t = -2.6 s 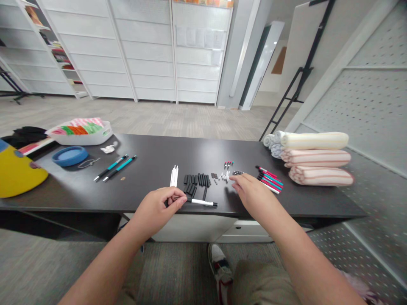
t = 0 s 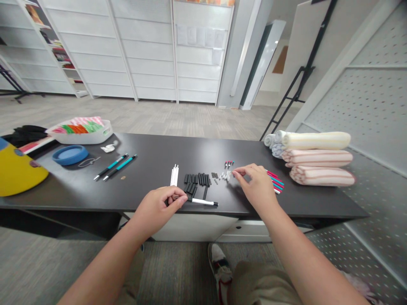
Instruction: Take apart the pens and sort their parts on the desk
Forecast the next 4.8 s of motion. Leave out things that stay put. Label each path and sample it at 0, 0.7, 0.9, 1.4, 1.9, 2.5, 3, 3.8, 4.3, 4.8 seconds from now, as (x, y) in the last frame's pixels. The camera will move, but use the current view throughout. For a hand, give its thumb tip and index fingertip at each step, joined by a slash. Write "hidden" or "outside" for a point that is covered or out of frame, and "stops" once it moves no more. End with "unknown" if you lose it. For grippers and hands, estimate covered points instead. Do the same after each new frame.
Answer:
white pen: (199, 202) (199, 194) (201, 191) (206, 184) (203, 180) (204, 182) (206, 183) (214, 184) (203, 180) (204, 183)
black rubber grip sleeve: hidden hidden hidden hidden (192, 173) (194, 175) (195, 177) (205, 179) hidden hidden
left hand: (186, 198)/(185, 202) (182, 196)/(182, 192) (187, 191)/(186, 184) (197, 174)/(196, 169) (186, 168)/(189, 165) (187, 170)/(190, 169) (189, 170)/(187, 177) (202, 179)/(201, 172) (199, 183)/(206, 177) (200, 190)/(209, 183)
right hand: (235, 173)/(234, 175) (206, 199)/(202, 200) (205, 197)/(207, 203) (207, 193)/(206, 195) (206, 194)/(206, 193) (211, 186)/(208, 197) (212, 188)/(207, 193) (212, 187)/(210, 188) (218, 181)/(212, 182) (211, 186)/(214, 198)

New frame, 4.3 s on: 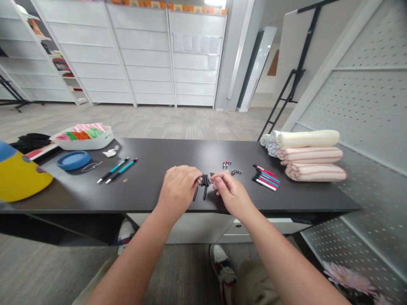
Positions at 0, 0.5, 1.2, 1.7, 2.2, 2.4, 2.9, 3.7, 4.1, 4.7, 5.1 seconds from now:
left hand: (198, 182)/(205, 176) (199, 188)/(208, 181) (202, 186)/(201, 182) (201, 185)/(199, 182) (201, 185)/(199, 182) (201, 185)/(199, 182) (201, 185)/(199, 182) (202, 185)/(199, 183) (202, 185)/(199, 183) (202, 185)/(199, 183) (204, 189)/(203, 184)
right hand: (216, 179)/(211, 181) (210, 185)/(214, 196) (212, 185)/(212, 183) (232, 181)/(229, 180) (241, 182)/(239, 181) (239, 182)/(239, 184) (241, 181)/(240, 181) (242, 185)/(241, 188) (239, 181)/(235, 180) (237, 181)/(235, 178) (218, 185)/(215, 185)

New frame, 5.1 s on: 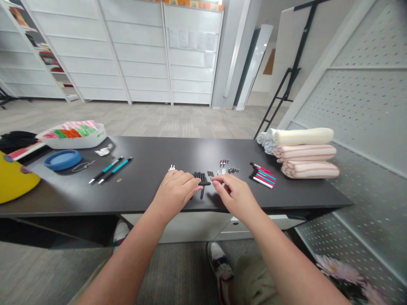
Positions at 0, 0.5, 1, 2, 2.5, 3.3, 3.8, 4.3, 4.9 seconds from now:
white pen: (198, 184) (199, 185) (203, 193) (203, 202) (199, 205) (189, 209) (193, 210) (198, 213) (190, 215)
black rubber grip sleeve: (205, 184) (206, 184) (211, 192) (209, 202) (207, 203) (201, 207) (206, 206) (208, 209) (205, 210)
left hand: (200, 188)/(199, 184) (199, 187)/(199, 184) (201, 195)/(200, 193) (203, 207)/(194, 209) (199, 209)/(192, 212) (189, 211)/(183, 218) (194, 213)/(190, 216) (200, 217)/(190, 223) (193, 218)/(184, 226)
right hand: (215, 184)/(212, 184) (211, 186)/(208, 186) (207, 193)/(205, 197) (206, 204)/(204, 203) (206, 206)/(205, 205) (208, 207)/(208, 206) (203, 217)/(197, 198) (205, 215)/(207, 213) (208, 215)/(209, 212)

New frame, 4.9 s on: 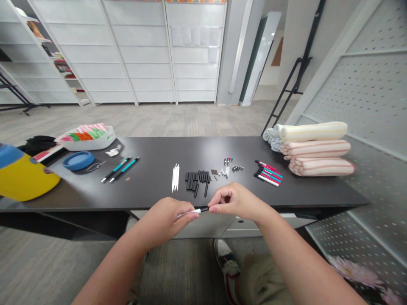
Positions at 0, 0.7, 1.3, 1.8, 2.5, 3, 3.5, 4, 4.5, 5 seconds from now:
white pen: (193, 212) (168, 181) (168, 180) (169, 181) (174, 182) (172, 180) (165, 181) (173, 185) (171, 184) (175, 186)
black rubber grip sleeve: (209, 208) (210, 188) (181, 191) (179, 189) (183, 186) stops
black pen front tube: (203, 209) (173, 172) (172, 172) (174, 173) (179, 173) (177, 172) (169, 171) (182, 174) (179, 173) (185, 176)
left hand: (196, 215)/(188, 222) (170, 182)/(170, 193) (170, 181)/(171, 193) (171, 182)/(177, 190) (175, 183)/(180, 192) (173, 181)/(180, 188) (172, 180)/(174, 184) (181, 184)/(184, 183) (182, 185)/(181, 184) (182, 190)/(185, 187)
right hand: (211, 212)/(212, 209) (213, 191)/(212, 189) (186, 192)/(184, 192) (190, 192)/(184, 191) (203, 188)/(197, 186) (205, 189)/(199, 187) (193, 197)/(189, 190) (191, 200)/(185, 192) (193, 199)/(187, 193) (205, 189)/(199, 184)

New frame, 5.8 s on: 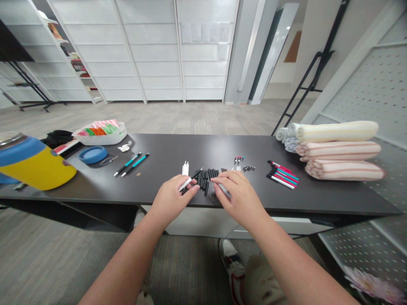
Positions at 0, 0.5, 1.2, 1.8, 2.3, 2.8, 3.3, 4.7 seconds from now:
white pen: (186, 183) (203, 199) (203, 200) (203, 200) (204, 201) (203, 199) stops
black pen front tube: (196, 174) (213, 200) (213, 200) (212, 200) (212, 202) (211, 198) (211, 197) (210, 195)
left hand: (197, 187)/(196, 186) (206, 204)/(200, 202) (207, 206)/(197, 207) (207, 206)/(197, 206) (208, 206)/(198, 206) (206, 204)/(198, 204) (207, 204)/(198, 205) (202, 200)/(202, 198)
right hand: (218, 187)/(212, 182) (211, 198)/(212, 206) (210, 201)/(210, 204) (212, 200)/(209, 204) (213, 199)/(212, 204) (212, 200)/(209, 200) (213, 199)/(212, 201) (214, 196)/(210, 195)

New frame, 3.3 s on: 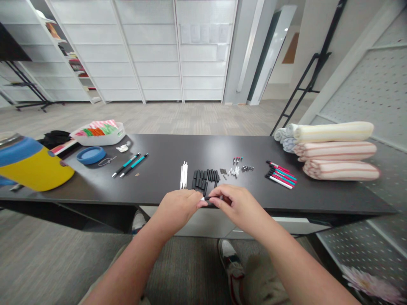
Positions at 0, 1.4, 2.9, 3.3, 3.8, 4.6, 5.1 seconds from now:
white pen: (202, 199) (200, 197) (187, 191) (190, 194) (194, 198) stops
black pen front tube: (210, 197) (209, 195) (222, 196) (225, 195) (229, 196) (243, 186) hidden
left hand: (206, 204)/(196, 205) (201, 201)/(201, 198) (189, 191)/(191, 195) (194, 194)/(196, 197) (198, 197)/(201, 199) stops
right hand: (212, 199)/(211, 202) (213, 197)/(209, 196) (217, 194)/(210, 188) (219, 194)/(215, 193) (215, 198)/(212, 190) (234, 183)/(232, 184) (231, 179)/(233, 183)

